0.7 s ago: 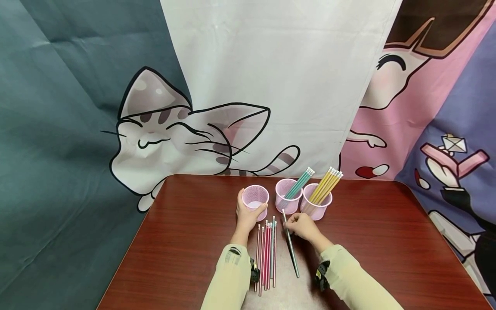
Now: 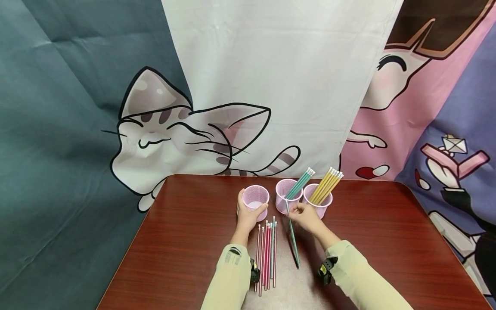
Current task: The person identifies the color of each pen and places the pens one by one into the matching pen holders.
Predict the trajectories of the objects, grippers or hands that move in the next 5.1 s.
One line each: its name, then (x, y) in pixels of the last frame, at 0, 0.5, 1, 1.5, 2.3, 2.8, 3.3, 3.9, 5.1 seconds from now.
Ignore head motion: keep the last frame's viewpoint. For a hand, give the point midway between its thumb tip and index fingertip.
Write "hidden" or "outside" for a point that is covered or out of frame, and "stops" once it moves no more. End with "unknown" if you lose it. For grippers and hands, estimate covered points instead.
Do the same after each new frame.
teal pencil: (292, 234) (294, 221) (296, 209) (299, 196) (309, 176) (308, 177) (304, 182) (300, 186) (301, 187)
right hand: (290, 216) (292, 204) (295, 191) (301, 177) (318, 167) (319, 170) (313, 176) (308, 184) (308, 184)

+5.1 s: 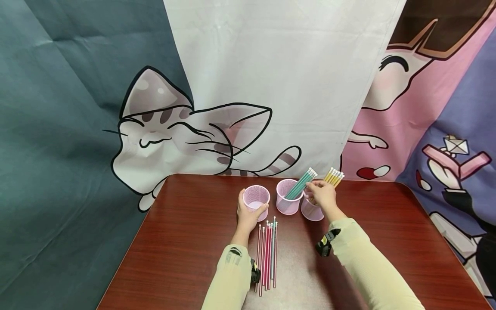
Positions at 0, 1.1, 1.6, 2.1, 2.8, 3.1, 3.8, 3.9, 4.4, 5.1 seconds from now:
teal pencil: (274, 248) (274, 248) (274, 248) (273, 248) (275, 247) (275, 247) (279, 238) (280, 234) (289, 215) (306, 190)
right hand: (309, 184) (278, 227) (275, 239) (276, 240) (276, 240) (276, 241) (280, 230) (281, 227) (289, 209) (310, 187)

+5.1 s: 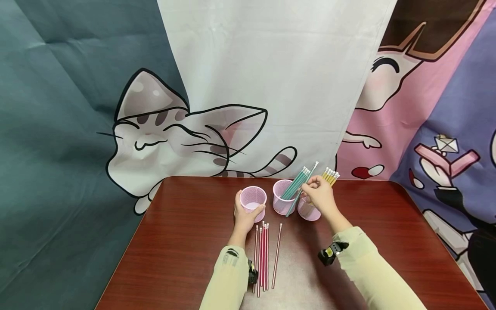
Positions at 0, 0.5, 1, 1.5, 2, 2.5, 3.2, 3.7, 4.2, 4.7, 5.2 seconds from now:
teal pencil: (302, 189) (310, 179) (311, 179) (307, 181) (305, 181) (302, 183) (301, 186) (299, 187) (299, 187) hidden hidden
left hand: (252, 199) (252, 199) (252, 199) (252, 199) (252, 199) (252, 199) (252, 198) (252, 199) (251, 198) (248, 202) (247, 227)
right hand: (306, 187) (313, 180) (313, 179) (310, 181) (307, 182) (306, 184) (306, 184) (303, 188) (314, 183) (317, 194) (316, 195)

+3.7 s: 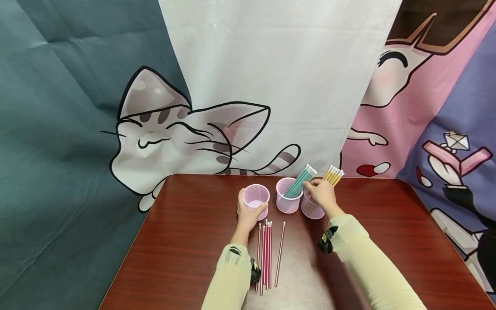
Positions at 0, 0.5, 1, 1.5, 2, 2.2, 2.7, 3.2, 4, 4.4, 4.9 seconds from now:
red pencil: (258, 257) (258, 257) (258, 257) (258, 257) (257, 256) (257, 256) (258, 253) (258, 246) (258, 220) (252, 200) (241, 190)
left hand: (255, 197) (254, 196) (251, 200) (250, 225) (255, 239) (254, 239) (256, 238) (259, 229) (257, 206) (247, 190) (232, 185)
right hand: (306, 186) (318, 182) (321, 193) stops

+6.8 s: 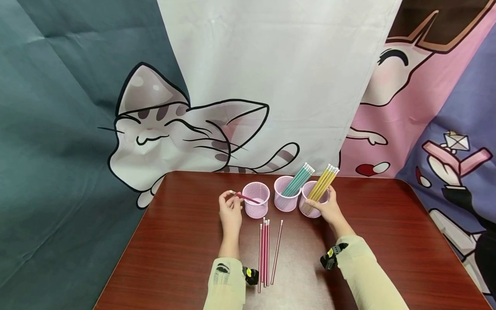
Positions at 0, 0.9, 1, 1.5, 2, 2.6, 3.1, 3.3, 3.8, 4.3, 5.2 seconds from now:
red pencil: (260, 258) (260, 258) (260, 259) (258, 259) (256, 257) (256, 254) (258, 246) (259, 243) (260, 231) (256, 208) (243, 191)
left hand: (234, 195) (257, 238) (258, 242) (257, 243) (258, 244) (258, 242) (259, 232) (260, 229) (257, 220) (253, 202) (237, 189)

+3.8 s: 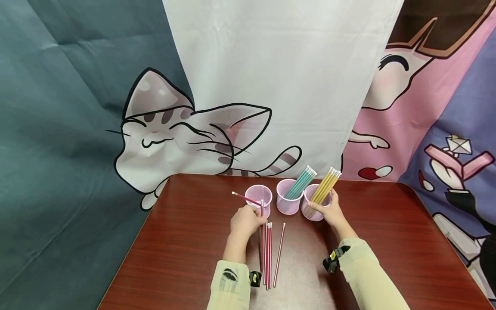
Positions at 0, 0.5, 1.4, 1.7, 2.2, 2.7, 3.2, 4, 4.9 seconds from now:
red pencil: (262, 232) (259, 210) (246, 192) (248, 197) (248, 198) (250, 200) (251, 197) (256, 200) (256, 200)
left hand: (260, 222) (255, 204) (240, 191) (241, 195) (243, 198) (245, 200) (246, 196) (251, 213) (264, 236)

